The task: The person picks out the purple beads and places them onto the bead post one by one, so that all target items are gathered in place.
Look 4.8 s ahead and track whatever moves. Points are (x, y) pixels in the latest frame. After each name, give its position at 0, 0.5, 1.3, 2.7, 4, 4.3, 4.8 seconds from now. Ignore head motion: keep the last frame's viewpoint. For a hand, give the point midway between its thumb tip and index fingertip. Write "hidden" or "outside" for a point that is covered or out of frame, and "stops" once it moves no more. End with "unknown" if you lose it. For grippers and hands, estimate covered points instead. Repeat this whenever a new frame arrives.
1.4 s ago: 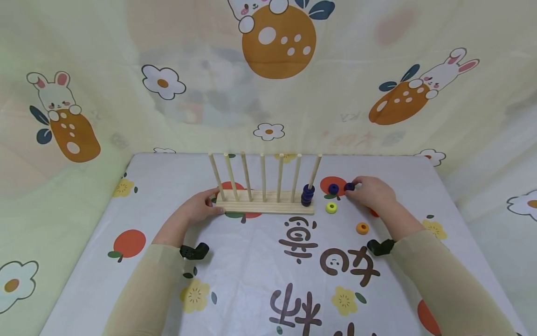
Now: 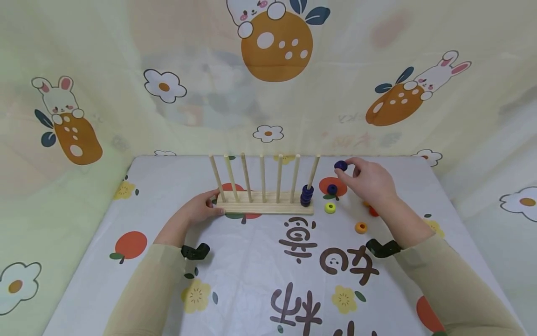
purple bead: (341, 166) (337, 157) (323, 153) (313, 168) (309, 186) stops
right hand: (348, 169) (344, 161) (330, 157) (324, 159) (341, 182) (341, 186) (342, 189)

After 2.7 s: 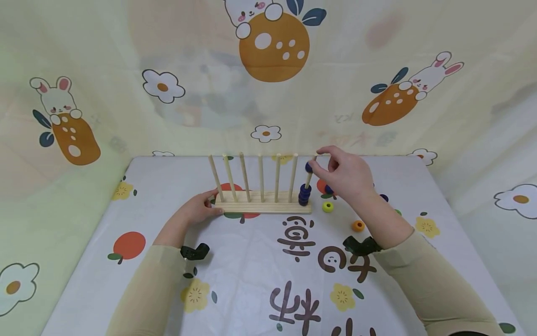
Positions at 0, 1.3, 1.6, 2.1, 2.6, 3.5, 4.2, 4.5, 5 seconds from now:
purple bead: (310, 167) (307, 185) stops
purple bead: (328, 189) (328, 189) (329, 188) (329, 188) (330, 188) (330, 186) (334, 176) (334, 172) (330, 162)
right hand: (322, 159) (338, 181) (338, 186) (339, 188) (338, 188) (338, 186) (340, 180) (341, 175) (337, 166)

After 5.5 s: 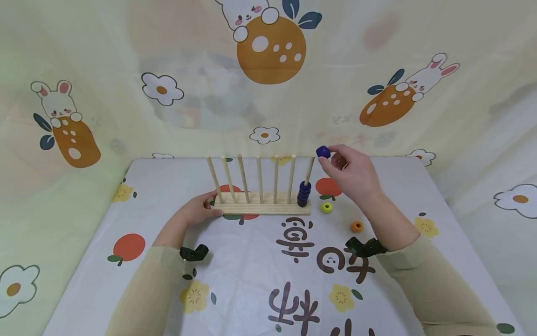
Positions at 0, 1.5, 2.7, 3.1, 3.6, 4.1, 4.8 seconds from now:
purple bead: (323, 152) (312, 158) (307, 181) stops
right hand: (329, 157) (319, 161) (331, 166) (349, 175) (369, 186) (388, 197) (386, 203)

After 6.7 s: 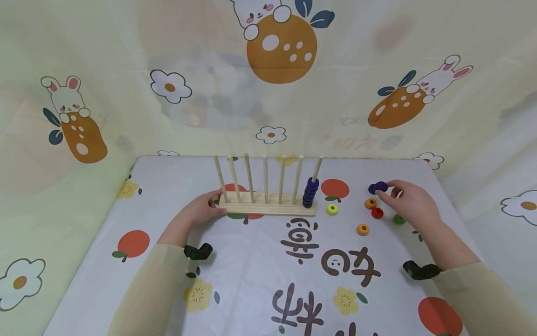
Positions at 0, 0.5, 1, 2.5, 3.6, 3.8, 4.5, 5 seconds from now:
purple bead: (381, 187) (366, 177) (348, 165) (321, 158) (314, 177) stops
right hand: (385, 191) (371, 181) (353, 168) (328, 161) (360, 172) (371, 175) (382, 188) (379, 191)

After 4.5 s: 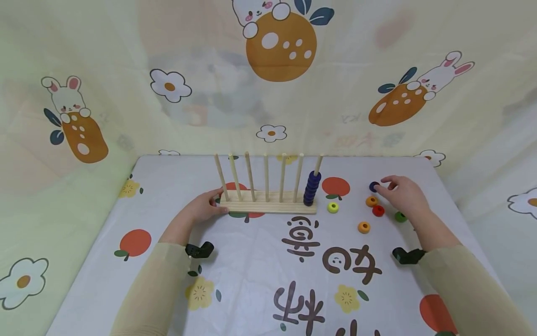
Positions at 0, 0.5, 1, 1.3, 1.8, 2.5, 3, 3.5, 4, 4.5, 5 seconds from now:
purple bead: (374, 187) (374, 186) (375, 186) (374, 187) (376, 183) (362, 177) (352, 173) (346, 166) (340, 156) (329, 152) (323, 153)
right hand: (383, 186) (380, 189) (381, 190) (382, 190) (382, 186) (369, 181) (360, 177) (353, 171) (346, 161) (336, 156) (331, 156)

